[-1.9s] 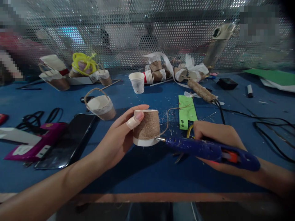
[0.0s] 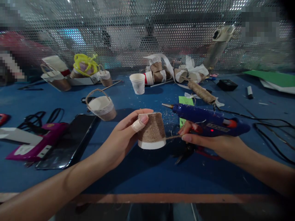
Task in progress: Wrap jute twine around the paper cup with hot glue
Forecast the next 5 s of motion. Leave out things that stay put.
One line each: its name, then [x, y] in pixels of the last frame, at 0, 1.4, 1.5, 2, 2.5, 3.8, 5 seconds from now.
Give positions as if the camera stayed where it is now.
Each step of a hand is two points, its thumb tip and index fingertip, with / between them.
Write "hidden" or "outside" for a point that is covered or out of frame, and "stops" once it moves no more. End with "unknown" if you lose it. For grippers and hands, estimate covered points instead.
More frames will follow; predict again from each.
twine-wrapped paper cup: [152, 130] [161, 137] [158, 134] [147, 127] [151, 136] [156, 144] [146, 129]
blue hot glue gun: [208, 121] [201, 123] [201, 123] [206, 125] [211, 121] [180, 98] [219, 155]
jute twine spool: [201, 92] [201, 92] [201, 92] [201, 92] [201, 92] [201, 84] [193, 87]
left hand: [146, 115]/[152, 114] [152, 125]/[156, 123] [148, 117]/[155, 117] [145, 112]/[154, 114] [156, 122]/[160, 122] [153, 124]/[164, 126] [144, 112]/[156, 114]

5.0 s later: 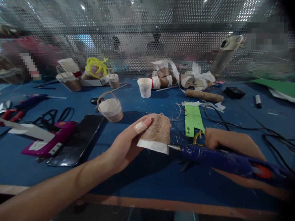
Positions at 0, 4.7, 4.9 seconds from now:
blue hot glue gun: [228, 165] [227, 171] [223, 167]
left hand: [153, 116]/[164, 119] [152, 117]/[159, 114] [155, 117]/[157, 113]
right hand: [205, 160]/[219, 159] [205, 154]/[219, 164] [204, 154]/[216, 161]

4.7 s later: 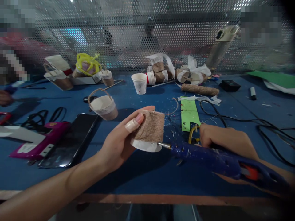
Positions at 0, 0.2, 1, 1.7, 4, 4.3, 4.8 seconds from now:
twine-wrapped paper cup: [149, 130] [148, 129] [164, 154] [152, 128] [169, 135] stops
blue hot glue gun: [221, 163] [217, 160] [204, 126] [235, 124] [203, 119] [205, 119] [210, 117]
left hand: [145, 112]/[153, 110] [147, 112]/[151, 109] [171, 139]/[166, 130] [152, 116]/[150, 114] [159, 127]/[158, 125] [156, 131]/[157, 127] [158, 130]/[159, 123]
right hand: [200, 148]/[213, 156] [199, 147]/[211, 153] [181, 140]/[181, 136] [196, 142]/[206, 143] [183, 135]/[187, 135] [182, 134]/[188, 133] [185, 125]/[191, 128]

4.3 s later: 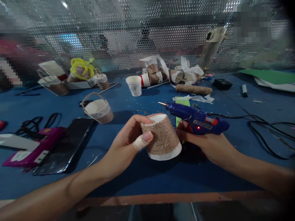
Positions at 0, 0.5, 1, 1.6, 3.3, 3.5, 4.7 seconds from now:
twine-wrapped paper cup: [161, 137] [161, 136] [156, 129] [154, 132] [148, 128] [146, 125] [140, 124]
blue hot glue gun: [195, 118] [200, 116] [203, 118] [206, 127] hidden [213, 132] [206, 147]
left hand: [148, 132]/[149, 128] [150, 132]/[152, 125] [145, 119]/[150, 118] [150, 126]/[155, 117] [146, 117]/[153, 120] [142, 114]/[151, 117] [140, 113]/[141, 110]
right hand: [174, 134]/[181, 132] [177, 125]/[183, 128] [175, 127]/[180, 133] [174, 136]/[179, 137] unknown

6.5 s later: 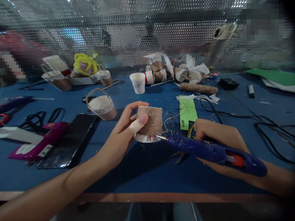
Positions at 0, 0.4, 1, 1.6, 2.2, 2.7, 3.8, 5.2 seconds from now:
twine-wrapped paper cup: [149, 124] [145, 123] [146, 123] [149, 125] [149, 125] [143, 122] [144, 123] [146, 122]
blue hot glue gun: [212, 153] [210, 150] [213, 154] [214, 156] [216, 158] [214, 150] [215, 153] [221, 145]
left hand: [148, 115]/[146, 107] [143, 114]/[145, 104] [142, 112]/[151, 111] [145, 112]/[148, 105] [144, 112]/[147, 106] [135, 109]/[144, 103] [135, 108]/[146, 104] [138, 107]/[149, 106]
right hand: [198, 149]/[207, 150] [198, 146]/[207, 149] [196, 144]/[205, 149] [195, 146]/[205, 150] [196, 146]/[207, 152] [196, 144]/[207, 148] [196, 145]/[208, 149] [193, 142]/[208, 146]

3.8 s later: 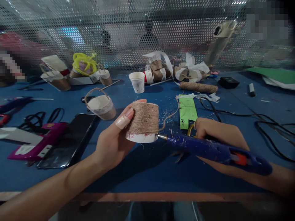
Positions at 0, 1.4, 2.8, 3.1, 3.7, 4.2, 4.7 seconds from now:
twine-wrapped paper cup: [143, 122] [145, 121] [154, 125] [156, 126] [161, 128] [163, 131] [164, 136]
blue hot glue gun: [215, 152] [221, 144] [216, 118] [212, 116] [209, 115] [213, 115] [213, 114]
left hand: [134, 108]/[145, 103] [137, 107]/[148, 105] [150, 117]/[150, 109] [151, 119]/[152, 110] [151, 124]/[154, 114] [155, 134]/[156, 120] [161, 150]/[158, 127]
right hand: [196, 144]/[208, 148] [193, 141]/[208, 145] [185, 132]/[188, 136] [183, 131]/[185, 133] [183, 130]/[186, 134] [184, 131]/[189, 129] [184, 130]/[188, 132]

